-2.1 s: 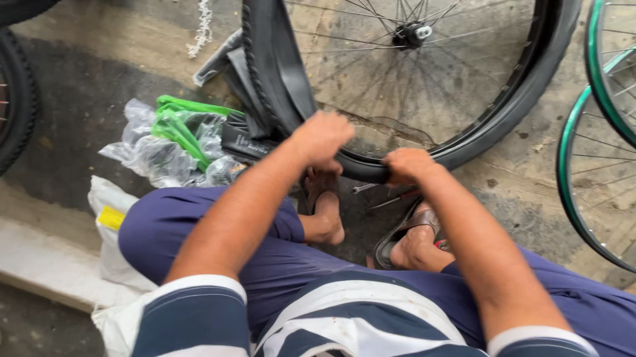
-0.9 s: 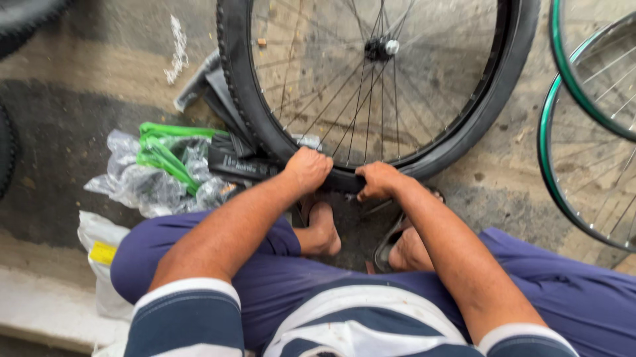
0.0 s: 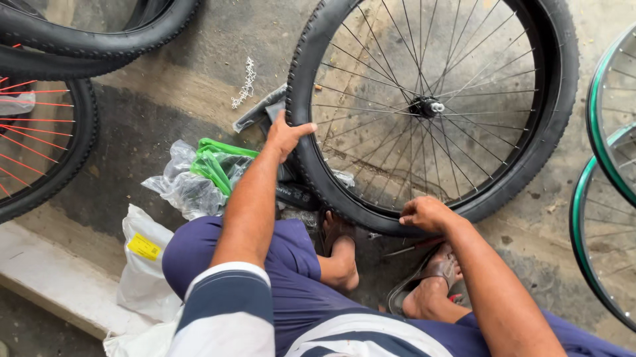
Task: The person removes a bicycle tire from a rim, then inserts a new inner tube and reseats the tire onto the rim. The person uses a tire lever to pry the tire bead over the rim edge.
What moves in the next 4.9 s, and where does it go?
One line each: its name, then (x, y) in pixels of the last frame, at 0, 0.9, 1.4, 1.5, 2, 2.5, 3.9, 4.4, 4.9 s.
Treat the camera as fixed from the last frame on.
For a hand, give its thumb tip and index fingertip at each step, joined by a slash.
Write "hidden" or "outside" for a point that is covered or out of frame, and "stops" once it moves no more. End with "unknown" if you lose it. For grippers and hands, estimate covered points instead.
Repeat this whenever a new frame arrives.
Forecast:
spoked bicycle wheel with black knobby tire: (429, 107) (474, 118) (504, 167) (509, 165) (517, 168) (519, 143) (590, 182) (499, 125) (495, 139)
left hand: (314, 127)/(298, 112) (337, 111)/(320, 39) (397, 178)/(378, 94) (413, 185)/(387, 96) (556, 94)/(505, 14) (597, 76)/(519, 45) (395, 216)/(379, 112) (390, 137)/(405, 9) (422, 128)/(460, 21)
right hand: (400, 221)/(400, 214) (456, 152)/(475, 102) (604, 50)/(569, 34) (616, 32)/(574, 32) (427, 179)/(425, 177) (333, 203)/(339, 180) (456, 132)/(421, 104) (341, 246)/(319, 212) (341, 251)/(308, 206)

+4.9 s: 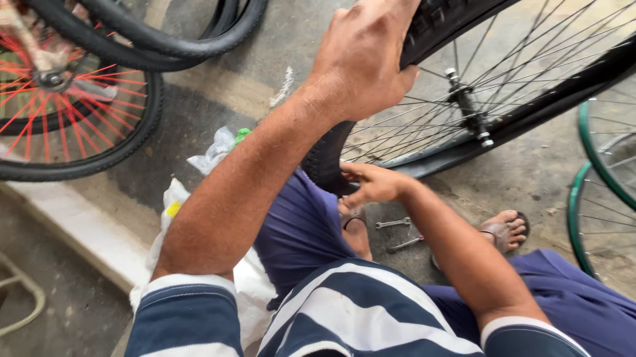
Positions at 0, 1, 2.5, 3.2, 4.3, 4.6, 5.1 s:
spoked bicycle wheel with black knobby tire: (467, 91) (497, 83) (479, 79) (508, 69) (534, 46) (513, 42) (488, 42)
left hand: (409, 68)/outside (456, 90)/outside (387, 94)/outside (382, 111)/(358, 27) (417, 82)/(407, 5) (447, 57)/outside (362, 77)/(355, 6)
right hand: (350, 206)/(326, 168) (340, 148)/(340, 151) (332, 129)/(331, 108) (464, 69)/(478, 48) (336, 125)/(346, 109) (394, 91)/(389, 81) (342, 149)/(343, 105)

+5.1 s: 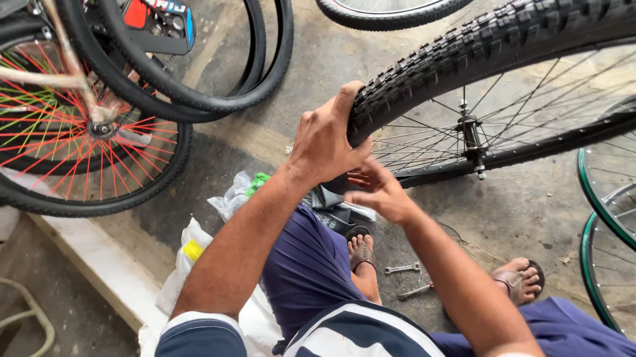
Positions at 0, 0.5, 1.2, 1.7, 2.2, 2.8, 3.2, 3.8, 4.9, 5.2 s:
spoked bicycle wheel with black knobby tire: (472, 109) (510, 88) (511, 88) (476, 90) (478, 96) (527, 79) (500, 75) (487, 84) (500, 73) (548, 60)
left hand: (365, 136)/(357, 83) (389, 128)/(364, 72) (387, 123)/(359, 73) (374, 117)/(362, 61) (377, 117)/(382, 49) (414, 112)/(400, 52) (388, 91)/(379, 50) (399, 83)/(392, 37) (427, 90)/(452, 51) (442, 63)/outside
right hand: (349, 196)/(350, 158) (399, 173)/(372, 117) (391, 158)/(358, 120) (352, 162)/(357, 139) (343, 148)/(343, 146) (398, 117)/(383, 119) (357, 186)/(352, 152) (362, 147)/(351, 140) (368, 122)/(364, 117) (375, 111)/(363, 105)

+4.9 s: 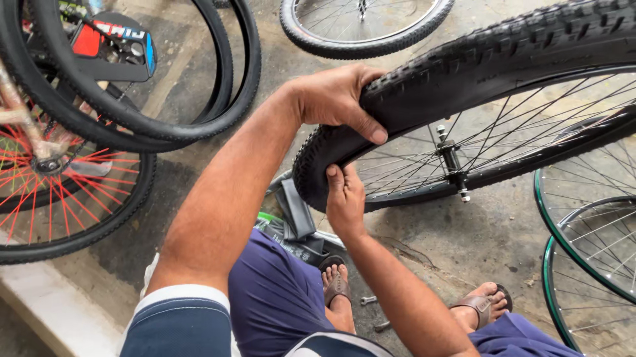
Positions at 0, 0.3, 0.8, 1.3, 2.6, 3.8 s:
spoked bicycle wheel with black knobby tire: (457, 124) (501, 112) (482, 121) (474, 116) (471, 122) (448, 120)
left hand: (387, 145)/(410, 105) (401, 116)/(396, 56) (475, 78)/(456, 8) (388, 114)/(391, 47) (388, 136)/(400, 52) (379, 111)/(367, 30)
right hand: (333, 165)/(330, 157) (340, 152)/(328, 144) (323, 163)/(312, 153) (319, 169)/(308, 154) (319, 169)/(306, 167) (320, 174)/(308, 168)

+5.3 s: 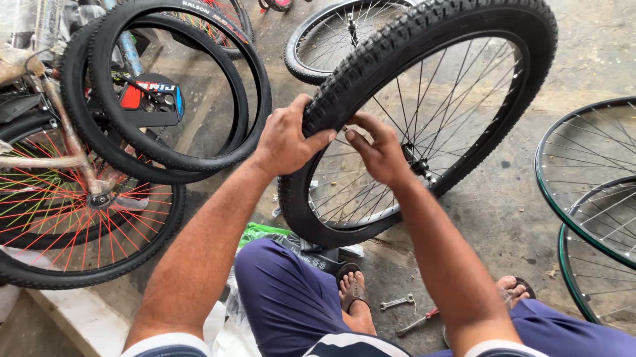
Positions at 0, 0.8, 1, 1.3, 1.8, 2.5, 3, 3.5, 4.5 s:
spoked bicycle wheel with black knobby tire: (417, 129) (413, 126) (413, 124) (415, 123) (421, 120) (421, 128) (436, 122) (408, 140) (422, 133)
left hand: (332, 136)/(314, 113) (332, 142)/(315, 114) (330, 142)/(312, 116) (330, 142)/(313, 117) (335, 143)/(315, 119) (339, 136)/(321, 108) (352, 159)/(312, 111) (326, 165)/(304, 148) (334, 161)/(312, 146)
right hand: (350, 132)/(347, 114) (342, 138)/(334, 125) (342, 142)/(337, 128) (341, 148)/(338, 119) (344, 139)/(337, 128) (318, 183)/(308, 167) (332, 172)/(325, 164) (338, 236)/(321, 201) (337, 193)/(326, 188)

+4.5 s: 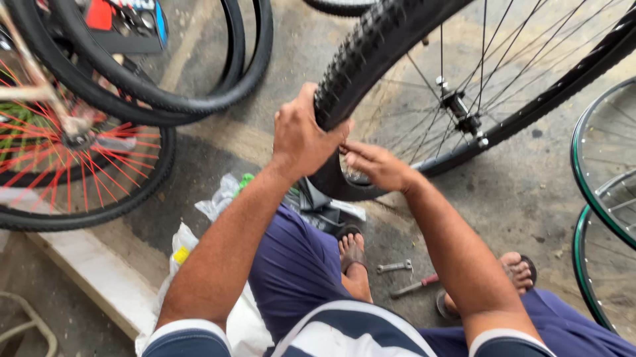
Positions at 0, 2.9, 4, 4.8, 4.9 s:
spoked bicycle wheel with black knobby tire: (465, 94) (437, 117) (492, 72) (543, 77) (546, 79)
red-handled screwdriver: (415, 287) (440, 279) (360, 182) (301, 171) (294, 163)
left hand: (352, 122)/(326, 100) (354, 96)/(343, 66) (359, 101)/(346, 62) (407, 76)/(399, 3) (403, 87)/(398, 16)
right hand: (348, 156)/(335, 148) (406, 283)/(405, 275) (344, 146)/(345, 152) (317, 132)/(307, 139) (312, 130)/(302, 135)

